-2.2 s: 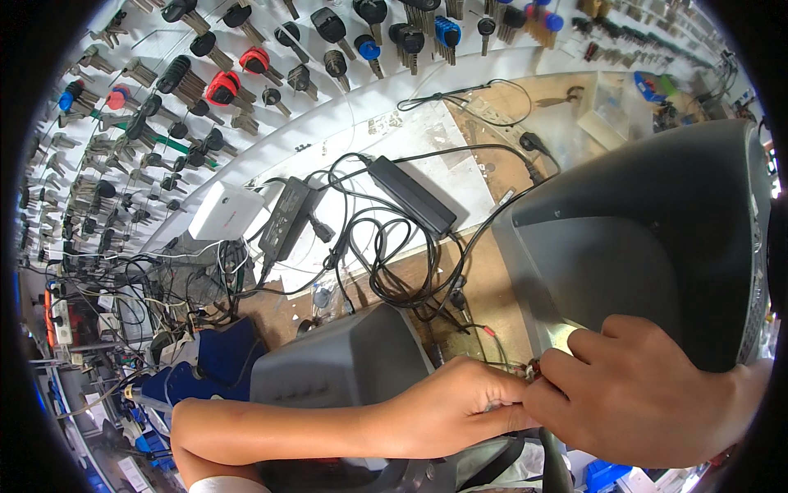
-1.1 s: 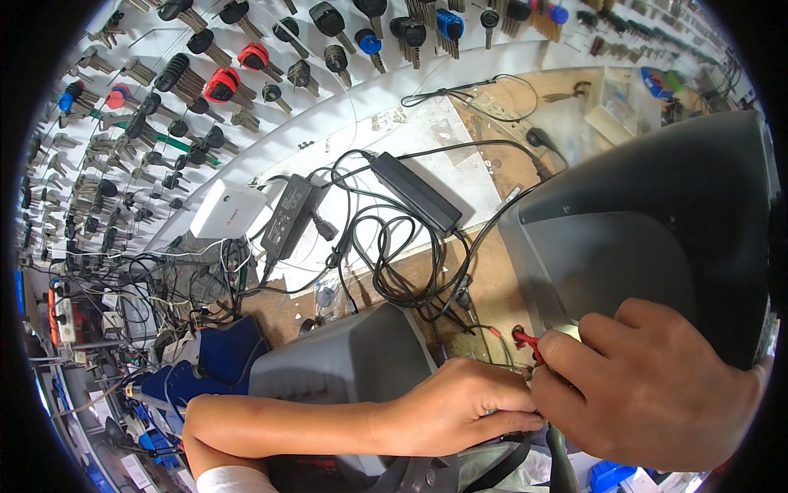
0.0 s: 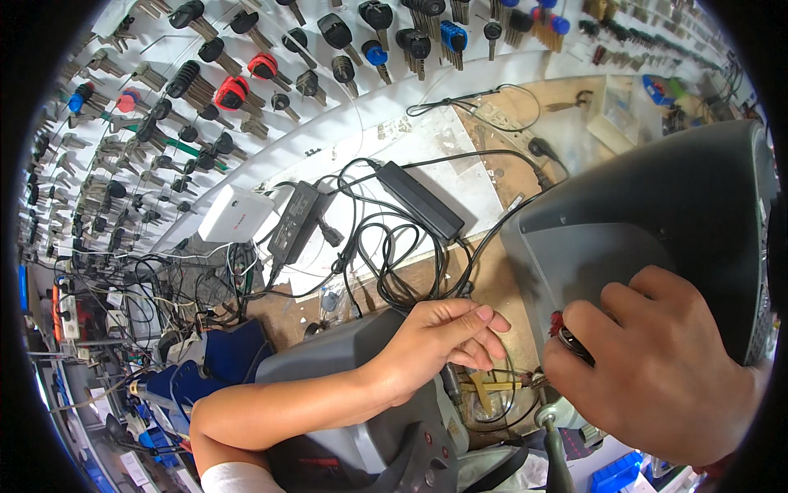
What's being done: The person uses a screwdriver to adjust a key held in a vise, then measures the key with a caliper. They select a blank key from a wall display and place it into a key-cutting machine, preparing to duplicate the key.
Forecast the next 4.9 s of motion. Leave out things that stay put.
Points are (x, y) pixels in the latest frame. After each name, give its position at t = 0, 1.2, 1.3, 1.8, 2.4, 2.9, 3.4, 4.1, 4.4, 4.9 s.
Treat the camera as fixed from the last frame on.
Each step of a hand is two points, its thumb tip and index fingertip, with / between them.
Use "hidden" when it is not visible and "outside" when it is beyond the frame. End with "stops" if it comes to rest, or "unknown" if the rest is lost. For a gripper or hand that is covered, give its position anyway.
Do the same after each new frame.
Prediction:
key bunch with black-headed key and red charm: (568, 336) (551, 340) (555, 333) (562, 330) (564, 322) (563, 323) (569, 322) (568, 323) (566, 324) hidden
left hand: (487, 308)/(504, 332) (394, 74)/(377, 80) (388, 75)/(376, 83) (417, 86)/(409, 86) (438, 76)/(434, 81) (444, 76)/(442, 79) (435, 80)/(430, 82) (433, 86)/(430, 86) (432, 90)/(430, 87) (481, 90)/(480, 88)
right hand: (589, 377)/(581, 357) (585, 376)/(590, 371) (585, 384)/(589, 371) (590, 383)/(595, 378) (587, 387)/(598, 385) (579, 392)/(595, 380) (601, 396)/(603, 400) (592, 403)/(603, 389) (606, 408)/(614, 393) (582, 392)/(602, 399)

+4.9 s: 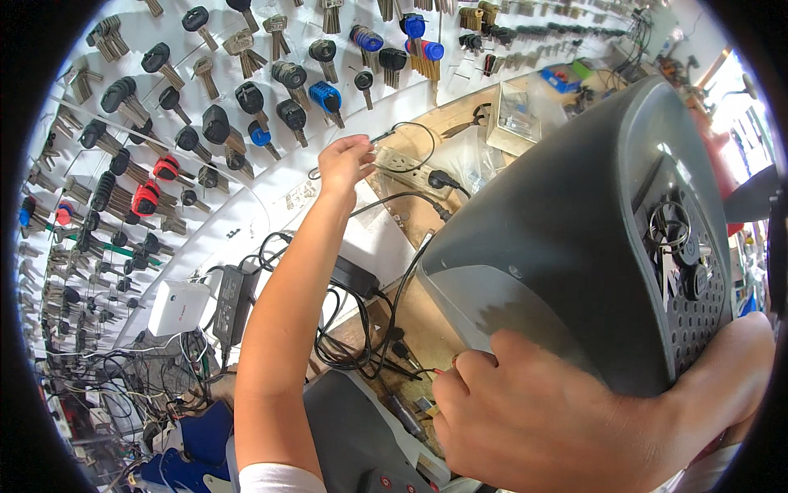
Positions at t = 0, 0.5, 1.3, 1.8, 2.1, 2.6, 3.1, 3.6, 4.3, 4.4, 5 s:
key bunch with black-headed key and red charm: hidden hidden (444, 392) (453, 386) (433, 406) (349, 397) (346, 436) (351, 436) outside outside outside
blank key with dark gray head and marked blade: hidden (393, 64) (398, 66) (443, 85) (411, 146) (270, 413) (299, 400) (291, 404) (192, 480) (161, 485) outside
left hand: (367, 142)/(367, 139) (429, 102)/(412, 84) (416, 90)/(412, 88) (430, 114)/(433, 110) (425, 165)/(425, 173) (301, 448)/(300, 408) (344, 445)/(332, 384) (340, 449)/(327, 390) outside/(198, 457) outside/(161, 454) outside
right hand: (494, 427)/(514, 431) (470, 424)/(474, 412) (494, 418)/(490, 414) (495, 404)/(493, 403) (466, 392)/(459, 388) (400, 393)/(322, 382) (393, 411)/(299, 436) (383, 421)/(314, 425) outside/(299, 448) outside/(304, 468) outside

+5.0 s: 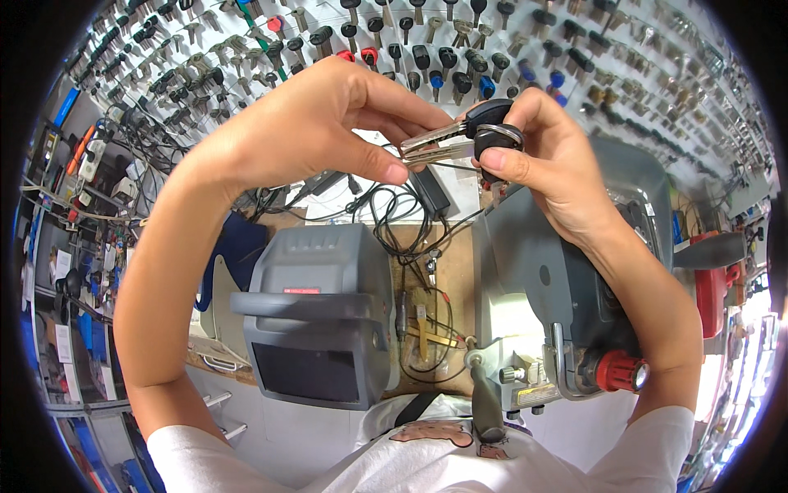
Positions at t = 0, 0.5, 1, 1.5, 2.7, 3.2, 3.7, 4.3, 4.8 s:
key bunch with black-headed key and red charm: (488, 148) (480, 170) (478, 170) (451, 223) (546, 239) (489, 245) stops
blank key with dark gray head and marked blade: (470, 123) (463, 147) (465, 150) (449, 198) (549, 105) (547, 104) (539, 98) stops
left hand: (398, 187)/(437, 128) (406, 224)/(421, 165) (418, 215)/(423, 173) (421, 225)/(422, 230) (538, 113)/(539, 115) (542, 116)/(541, 116) (529, 125)/(528, 127) (460, 109)/(455, 107) (468, 110)/(467, 113)
right hand: (480, 156)/(499, 136) (474, 181)/(491, 152) (478, 183)/(501, 155) (458, 239)/(466, 210) (479, 257)/(483, 254) (488, 253)/(489, 249) (489, 255)/(492, 249) (489, 254)/(493, 250) (490, 258)/(498, 252)

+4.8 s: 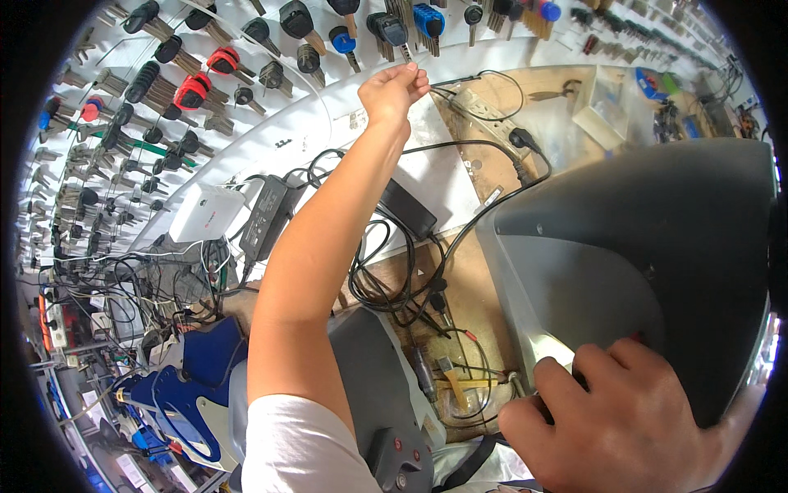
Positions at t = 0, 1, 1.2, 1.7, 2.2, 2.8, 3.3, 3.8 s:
key bunch with black-headed key and red charm: (542, 407) hidden hidden hidden hidden hidden (632, 344) (618, 354)
left hand: (412, 64)/(412, 68) (407, 63)/(395, 67) (394, 67)/(387, 69) (376, 67)/(377, 72) (380, 66)/(388, 72) (386, 65)/(393, 72) (414, 85)/(420, 87) (528, 45)/(517, 35)
right hand: (539, 425)/(555, 427) (560, 420)/(574, 422) (557, 419)/(576, 409) (546, 418)/(574, 409) (559, 416)/(575, 413) (552, 418)/(571, 411) (559, 434)/(570, 424) (536, 434)/(550, 420)

